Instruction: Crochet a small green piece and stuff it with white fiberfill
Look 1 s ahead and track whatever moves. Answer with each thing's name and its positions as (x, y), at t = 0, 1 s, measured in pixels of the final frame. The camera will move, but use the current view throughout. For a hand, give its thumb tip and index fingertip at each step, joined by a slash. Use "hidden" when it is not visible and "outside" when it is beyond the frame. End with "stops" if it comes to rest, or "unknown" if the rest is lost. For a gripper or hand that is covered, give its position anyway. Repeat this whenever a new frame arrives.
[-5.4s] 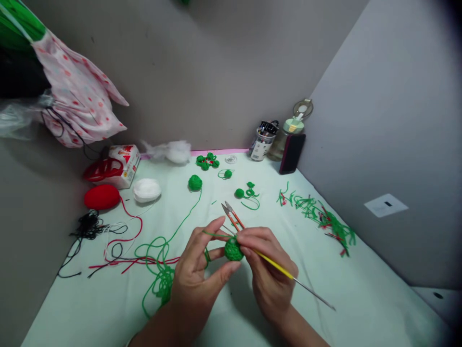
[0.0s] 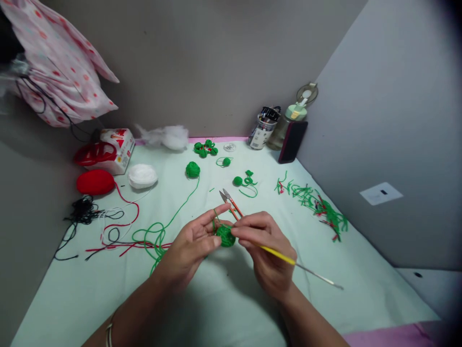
yellow-handled crochet hook: (279, 255) (272, 218)
left hand: (228, 235)/(232, 205) (236, 241)/(231, 210)
right hand: (241, 235)/(232, 232) (249, 221)/(239, 223)

